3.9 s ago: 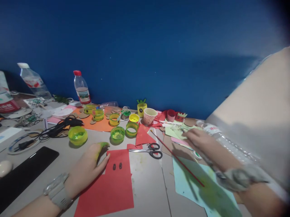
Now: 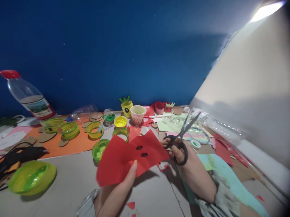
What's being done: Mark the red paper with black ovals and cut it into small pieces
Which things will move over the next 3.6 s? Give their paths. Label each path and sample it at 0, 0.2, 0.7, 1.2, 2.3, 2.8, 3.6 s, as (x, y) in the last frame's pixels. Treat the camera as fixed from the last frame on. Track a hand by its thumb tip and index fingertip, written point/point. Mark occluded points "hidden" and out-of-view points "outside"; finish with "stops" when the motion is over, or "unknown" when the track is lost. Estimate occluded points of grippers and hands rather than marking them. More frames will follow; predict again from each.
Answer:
red paper sheet with black ovals: hidden (143, 162) (139, 157) (138, 145) (125, 152) stops
black-handled scissors: (180, 137) (182, 143) (167, 153) (174, 159) (155, 185) stops
right hand: (169, 142)/(166, 142) (167, 149)/(165, 145) (156, 162)/(161, 159) (154, 164)/(164, 159) (165, 208)/(162, 196) outside/(164, 200) (164, 216)/(164, 195)

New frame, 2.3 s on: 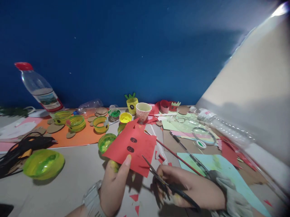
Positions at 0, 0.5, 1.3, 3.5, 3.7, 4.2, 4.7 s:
red paper sheet with black ovals: (130, 146) (131, 149) (132, 148) (134, 142) (135, 143) (136, 142) (133, 146)
left hand: (128, 153)/(129, 148) (128, 154)/(127, 147) (129, 155)/(127, 148) (128, 151)/(128, 161) (129, 152)/(129, 159) (132, 151)/(135, 157) (126, 149)/(129, 150)
right hand: (170, 201)/(167, 191) (173, 210)/(168, 194) (169, 208)/(168, 189) (164, 195)/(170, 181) (164, 195)/(170, 182) (160, 192)/(169, 183) (162, 200)/(169, 184)

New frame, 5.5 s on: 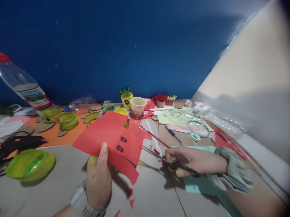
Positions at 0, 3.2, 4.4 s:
red paper sheet with black ovals: (111, 140) (118, 134) (116, 135)
right hand: (174, 177)/(174, 168) (179, 170)/(173, 164) (176, 171)/(172, 164)

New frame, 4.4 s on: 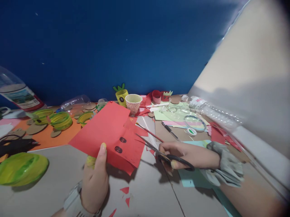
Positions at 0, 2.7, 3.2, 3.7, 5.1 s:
red paper sheet with black ovals: (110, 134) (115, 139) (116, 139) (116, 138) (118, 136)
left hand: (103, 144)/(109, 141) (108, 149)/(113, 145) unknown
right hand: (170, 168)/(167, 160) (176, 173)/(169, 166) (171, 175)/(167, 166) (167, 171)/(166, 163) (163, 168)/(167, 161)

